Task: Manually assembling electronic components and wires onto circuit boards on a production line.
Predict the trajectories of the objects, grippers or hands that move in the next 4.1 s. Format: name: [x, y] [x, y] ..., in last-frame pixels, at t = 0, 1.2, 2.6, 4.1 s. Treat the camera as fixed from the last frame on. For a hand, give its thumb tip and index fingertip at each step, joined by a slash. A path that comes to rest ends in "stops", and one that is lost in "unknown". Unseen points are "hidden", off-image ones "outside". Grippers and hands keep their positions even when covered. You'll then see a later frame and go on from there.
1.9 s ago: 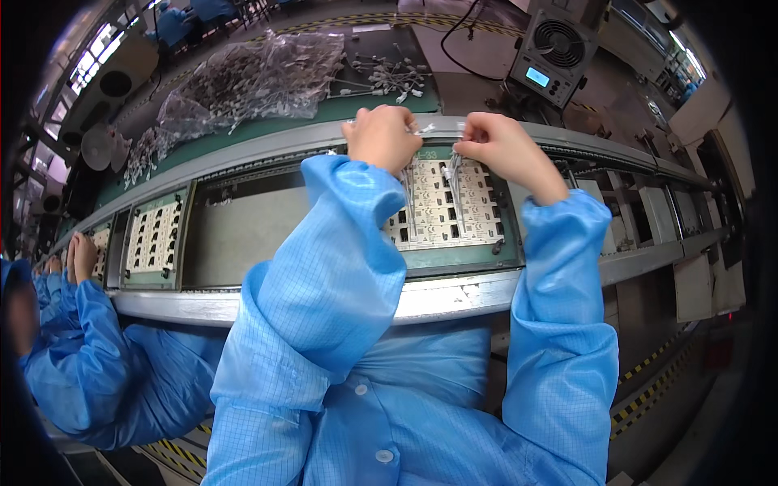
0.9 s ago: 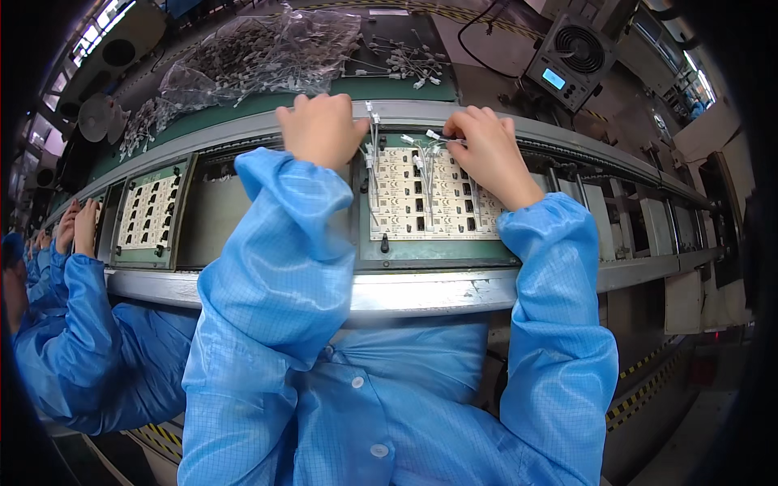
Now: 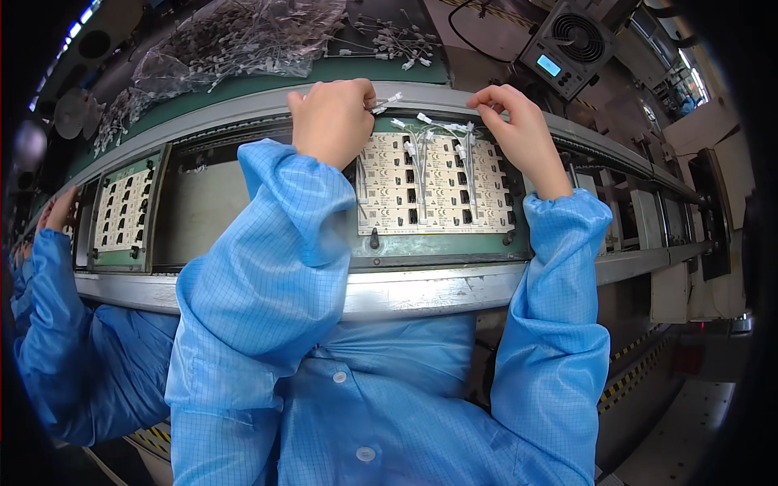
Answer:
green pallet with white circuit board panel: [433, 185] [433, 185] [433, 185] [599, 195]
short wire with white connectors: [384, 104] [390, 117] [353, 130] hidden
left hand: [356, 115]/[367, 107] [365, 117]/[382, 113] [335, 114]/[336, 111] [301, 87]/[306, 82]
right hand: [481, 108]/[477, 104] [420, 128]/[431, 128] [419, 120]/[432, 119] [520, 226]/[512, 212]

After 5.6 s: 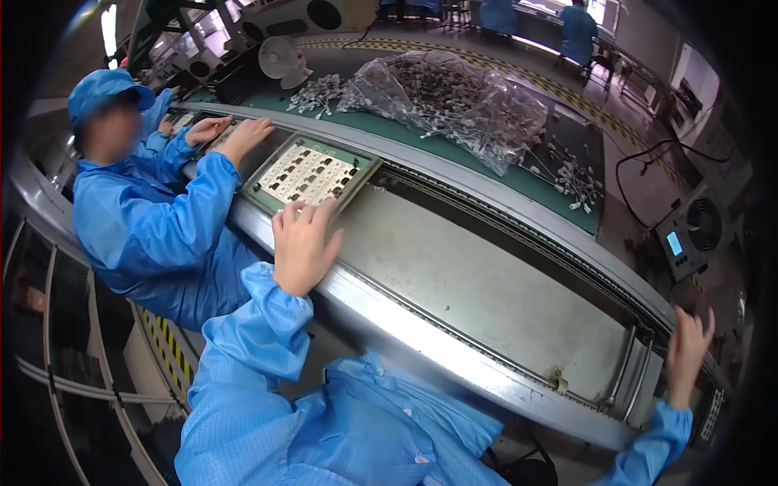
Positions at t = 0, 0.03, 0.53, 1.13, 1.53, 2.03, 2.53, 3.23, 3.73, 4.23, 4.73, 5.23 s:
green pallet with white circuit board panel: [309, 177] [308, 177] [378, 215] [513, 291] stops
short wire with white connectors: hidden hidden hidden hidden [546, 188] [526, 192] [499, 198] [493, 205] [487, 205] [489, 200] [491, 196] hidden
short wire with white connectors: hidden hidden hidden hidden hidden [577, 201] [566, 203] [536, 218] [536, 221] [535, 220] [535, 221] [573, 211]
left hand: [332, 231]/[328, 200] [335, 233]/[330, 202] [436, 316]/[442, 266] [520, 172]/[530, 164] [524, 164]/[531, 158] [500, 157]/[506, 149] [481, 230]/[486, 227] [474, 234]/[477, 229] [480, 232]/[479, 229] [481, 232]/[483, 228] [475, 235]/[479, 236] [530, 195]/[534, 192]
right hand: [684, 333]/[684, 314] [677, 320]/[675, 302] [574, 212]/[574, 200] [616, 218]/[616, 210] [588, 219]/[589, 208] [583, 188]/[582, 182] [573, 226]/[573, 216] [549, 243]/[550, 239] [550, 245]/[550, 240] [547, 247]/[548, 243] [547, 248]/[550, 243] [573, 244]/[578, 238]

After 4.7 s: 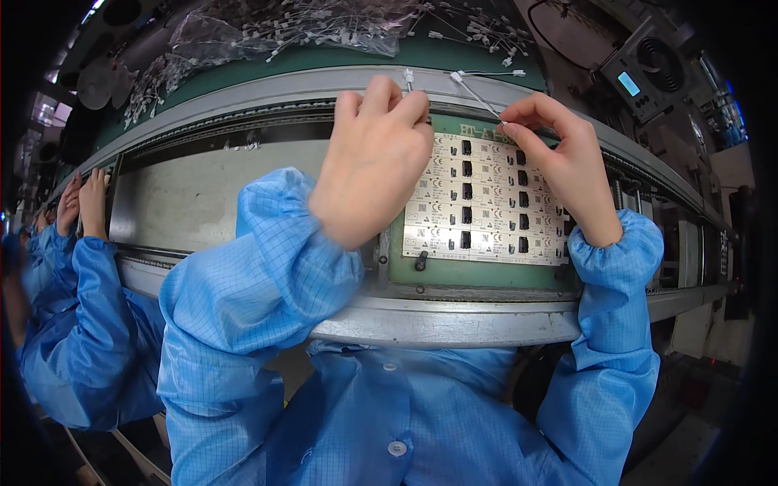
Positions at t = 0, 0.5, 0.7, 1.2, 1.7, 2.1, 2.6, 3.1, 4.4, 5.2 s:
green pallet with white circuit board panel: [486, 199] [486, 199] [486, 199] [486, 199] [486, 199] [486, 199] [486, 199] [451, 193] [465, 197] [465, 197]
short wire with white connectors: [410, 85] hidden hidden hidden [376, 85] stops
short wire with white connectors: [478, 97] [530, 71] [522, 85] [484, 105] [483, 109] [480, 108] [454, 108] stops
short wire with white connectors: hidden [488, 69] [486, 80] [489, 37] [380, 84] [374, 83] [391, 93] [372, 64] [382, 106] [382, 100]
left hand: [405, 146]/[411, 144] [451, 66]/[454, 62] [452, 75]/[449, 75] [454, 44]/[448, 39] [391, 92]/[393, 86] [392, 95]/[404, 86] [384, 100]/[389, 93] [363, 105]/[360, 97] [368, 156]/[369, 151] [369, 143]/[368, 141]
right hand: [511, 128]/[510, 120] [545, 114]/[548, 105] [538, 127]/[542, 123] [500, 140]/[503, 132] [493, 148]/[498, 146] [495, 150]/[498, 146] [581, 184]/[600, 142] [588, 176]/[590, 147] [565, 9]/[567, 7] [519, 160]/[520, 151]

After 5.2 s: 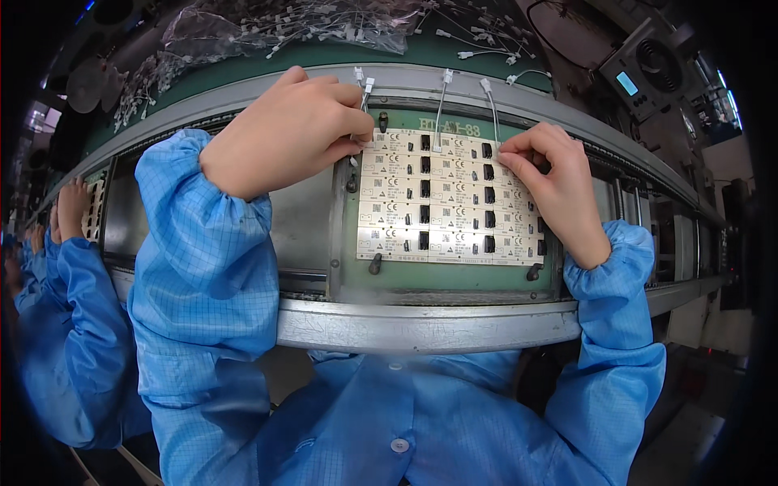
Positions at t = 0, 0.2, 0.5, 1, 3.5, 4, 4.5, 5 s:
short wire with white connectors: [366, 100] [369, 100] [366, 98] [379, 98] [381, 95] [377, 91] [387, 96] [387, 100]
left hand: [353, 144]/[352, 142] [337, 143]/[352, 143] [331, 149]/[351, 141] [356, 159]/[363, 150] [361, 143]/[360, 146] [365, 149]/[364, 147] [373, 160]/[372, 162] [387, 105]/[377, 98]
right hand: [509, 159]/[510, 150] [513, 160]/[512, 152] [515, 161]/[515, 156] [622, 325]/[621, 262] unknown

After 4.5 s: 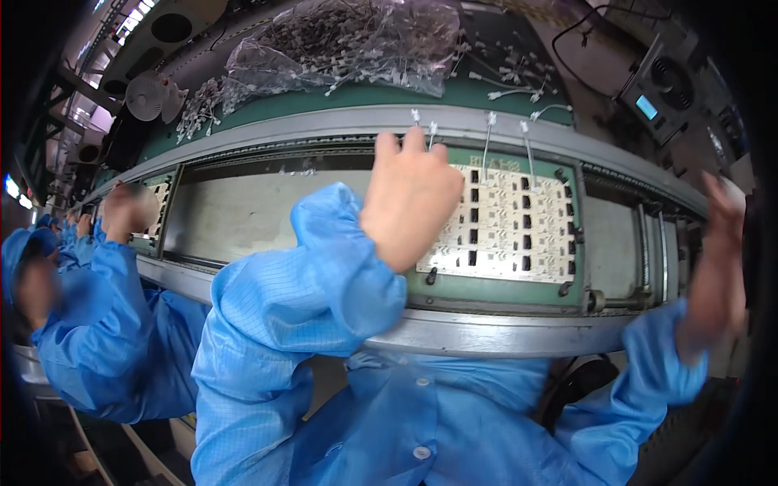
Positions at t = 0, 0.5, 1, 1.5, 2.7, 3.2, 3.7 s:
short wire with white connectors: hidden hidden hidden [373, 120] [475, 144] [482, 143] [485, 140]
short wire with white connectors: [552, 107] [552, 107] [552, 107] [552, 107] [566, 105] [571, 108] [571, 124]
left hand: [423, 190]/[422, 192] [433, 143]/[423, 137] [432, 70]/[427, 63] [405, 106]/[409, 92] [467, 187]/[470, 186] stops

